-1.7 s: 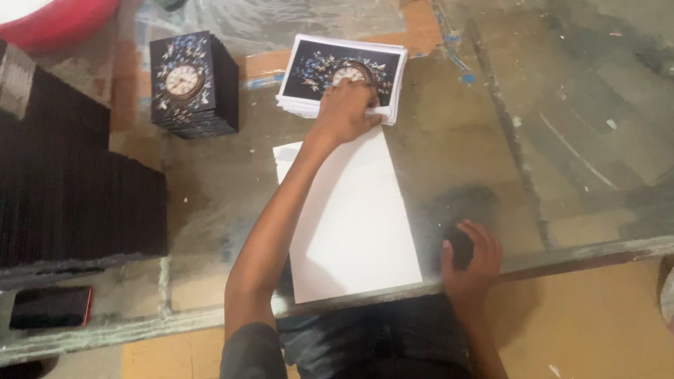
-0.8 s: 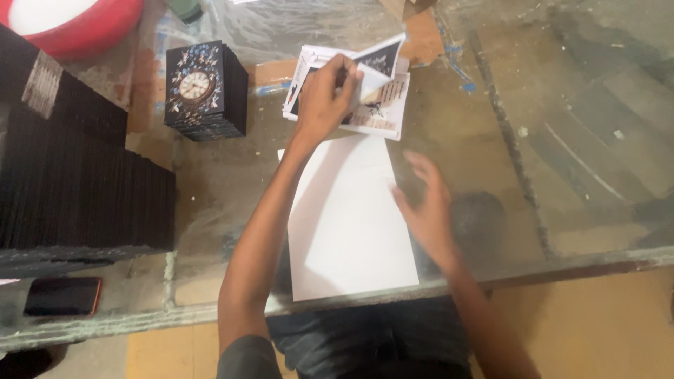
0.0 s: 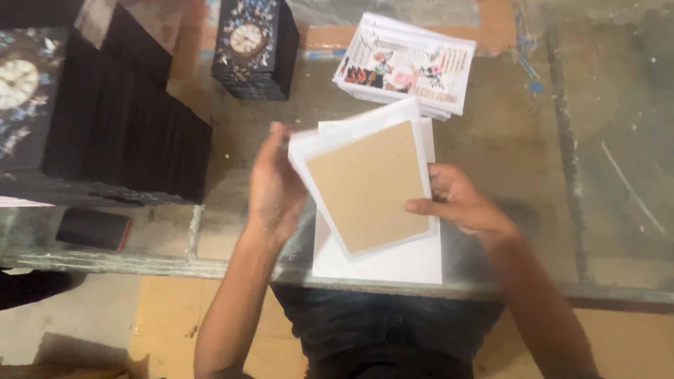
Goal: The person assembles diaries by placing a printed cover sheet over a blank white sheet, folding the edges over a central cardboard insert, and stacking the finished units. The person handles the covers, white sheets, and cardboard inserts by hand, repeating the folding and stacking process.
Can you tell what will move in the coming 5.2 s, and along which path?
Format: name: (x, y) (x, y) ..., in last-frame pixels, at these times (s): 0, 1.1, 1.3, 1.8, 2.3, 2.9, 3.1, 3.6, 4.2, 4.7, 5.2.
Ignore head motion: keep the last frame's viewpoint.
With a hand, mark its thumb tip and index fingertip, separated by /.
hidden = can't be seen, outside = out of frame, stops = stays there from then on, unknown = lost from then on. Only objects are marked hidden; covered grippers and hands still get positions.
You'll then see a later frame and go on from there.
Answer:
black clock-print cover with cardboard insert: (366, 183) (382, 217) (382, 211) (376, 207) (376, 214) (353, 233) (392, 266) (392, 219) (393, 230) (384, 222) (397, 236)
left hand: (285, 134)/(298, 131) (364, 210)/(373, 193) (364, 208)/(371, 195) (389, 210)/(381, 180) (364, 223)/(347, 188) (326, 237)/(330, 199) (359, 222)/(374, 181) (359, 217)/(383, 188) (334, 226)/(344, 216) (369, 211)/(351, 219) (374, 196)/(387, 196)
right hand: (407, 208)/(397, 182) (389, 215)/(382, 187) (381, 213)/(374, 189) (393, 214)/(406, 168) (394, 230)/(425, 179) (398, 248)/(394, 243) (422, 255)/(419, 246) (417, 197)/(409, 187) (416, 241)/(442, 198) (396, 246)/(449, 186) (424, 194)/(416, 199)

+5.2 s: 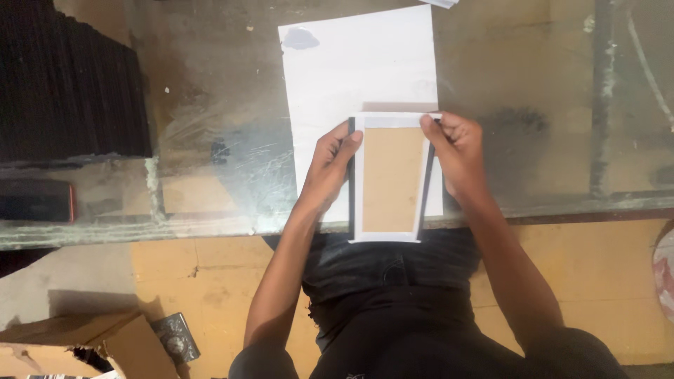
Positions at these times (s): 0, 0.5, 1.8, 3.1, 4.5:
black clock-print cover with cardboard insert: (391, 177) (382, 178) (382, 174) (370, 183) (391, 102)
left hand: (361, 132)/(379, 128) (338, 120)/(364, 135) (345, 127)/(349, 126) unknown
right hand: (426, 119)/(415, 124) (433, 113)/(414, 127) (412, 130)/(411, 112) (384, 170)/(386, 132) (424, 146)/(464, 93)

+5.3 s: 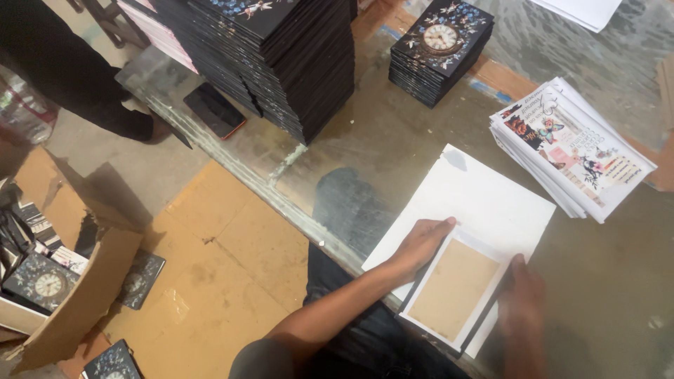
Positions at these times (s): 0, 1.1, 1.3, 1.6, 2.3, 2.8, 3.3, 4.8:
black clock-print cover with cardboard insert: (453, 287) (443, 284) (442, 291) (444, 301) (464, 296) (458, 290) (504, 207) hidden
white floral collage cover with cardboard insert: (574, 147) (574, 147) (574, 147) (574, 147) (574, 147) (574, 147) (574, 147) (630, 164)
left hand: (453, 222)/(463, 242) (449, 237)/(461, 229) (449, 267)/(473, 234) (445, 277)/(466, 257) (517, 241)/(572, 249) (538, 250)/(550, 237) (452, 173)/(455, 154) (662, 192)/(664, 193)
right hand: (522, 259)/(508, 267) (489, 270)/(492, 253) (486, 273)/(487, 261) (462, 291)/(479, 253) (468, 297)/(498, 278) (454, 304)/(552, 287) (501, 326)/(555, 318) (518, 332)/(536, 330)

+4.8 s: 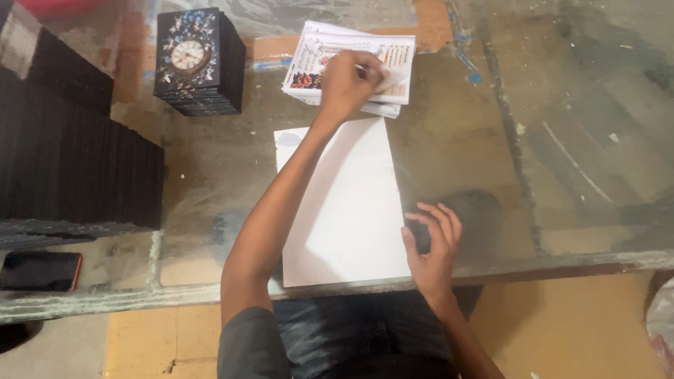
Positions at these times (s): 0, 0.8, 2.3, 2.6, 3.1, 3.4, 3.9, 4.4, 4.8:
white floral collage cover with cardboard insert: (356, 67) (344, 108) (334, 241) (335, 219) (326, 206) (359, 189) (356, 192) (353, 211) (382, 258)
white floral collage cover with cardboard insert: hidden (363, 129) (318, 87) stops
left hand: (383, 70)/(385, 69) (356, 103)/(359, 98) (324, 234)/(333, 193) (311, 208)/(317, 181) (312, 208)/(316, 189) (287, 213)/(288, 190) (321, 195)/(290, 167) (336, 200)/(334, 203) (309, 245)/(330, 187)
right hand: (404, 230)/(411, 218) (403, 128)/(404, 113) (350, 206)/(348, 193) (355, 186)/(344, 175) (335, 211)/(325, 180) (374, 199)/(391, 154) (375, 209)/(411, 152) (375, 229)/(415, 175) (392, 241)/(392, 226)

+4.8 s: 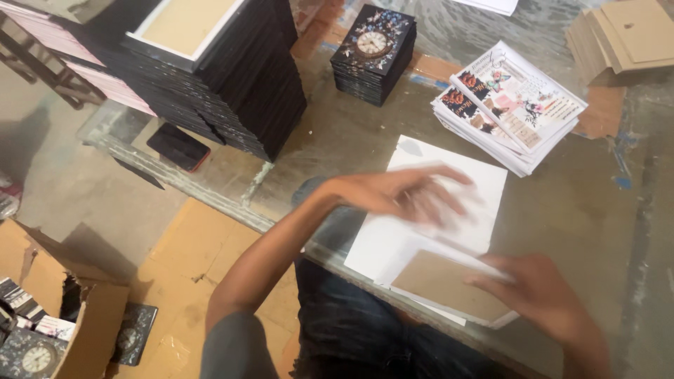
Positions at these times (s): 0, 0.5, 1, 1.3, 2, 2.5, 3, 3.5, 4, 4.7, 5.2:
white floral collage cover with cardboard insert: (455, 284) (462, 255) (446, 254) (446, 241) (458, 254) (446, 258) (444, 264) (451, 258) (452, 257) (441, 254) (440, 252)
left hand: (420, 234)/(461, 197) (440, 230)/(454, 216) (419, 245)/(442, 228) (400, 237)/(409, 202) (446, 237)/(447, 243) (427, 195)/(439, 208) (430, 200)/(436, 217) (442, 204)/(451, 211) (444, 205)/(450, 207) (433, 231)/(448, 199) (446, 177)/(451, 163)
right hand: (473, 276)/(476, 263) (483, 239)/(478, 225) (440, 269)/(463, 229) (467, 265)/(504, 233) (489, 260)/(518, 238) (496, 227)/(485, 229) (495, 227)/(494, 230) (496, 218)/(489, 223) (492, 218)/(490, 222) (471, 231)/(471, 222) (454, 240)/(455, 211)

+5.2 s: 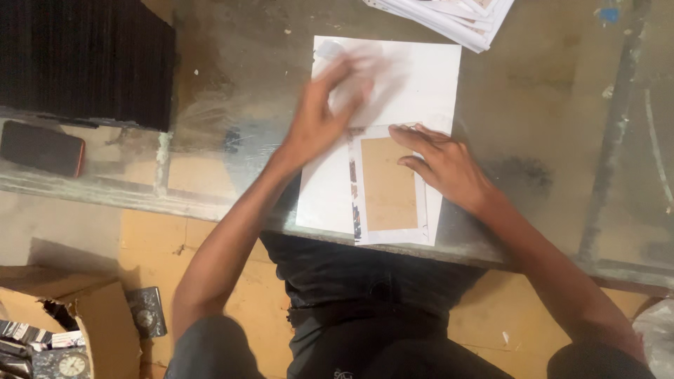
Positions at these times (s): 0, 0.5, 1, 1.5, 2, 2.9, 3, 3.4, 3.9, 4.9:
white floral collage cover with cardboard insert: (390, 184) (390, 185) (388, 185) (426, 63) (426, 170) (407, 180) (409, 177) (394, 184) stops
left hand: (367, 100)/(368, 79) (410, 61)/(430, 22) (430, 69)/(430, 46) (360, 99)/(373, 87) (389, 123)/(407, 133) (388, 118)/(399, 132) (389, 120)/(398, 128) (381, 135)/(385, 116) (389, 160)/(393, 150) (473, 121)/(514, 106)
right hand: (402, 165)/(395, 132) (399, 164)/(426, 114) (392, 206)/(444, 109) (448, 146)/(535, 89) (484, 118)/(459, 126) (452, 130)/(443, 131) (452, 129)/(443, 129) (429, 147)/(431, 136) (409, 181)/(416, 129) (405, 174)/(496, 121)

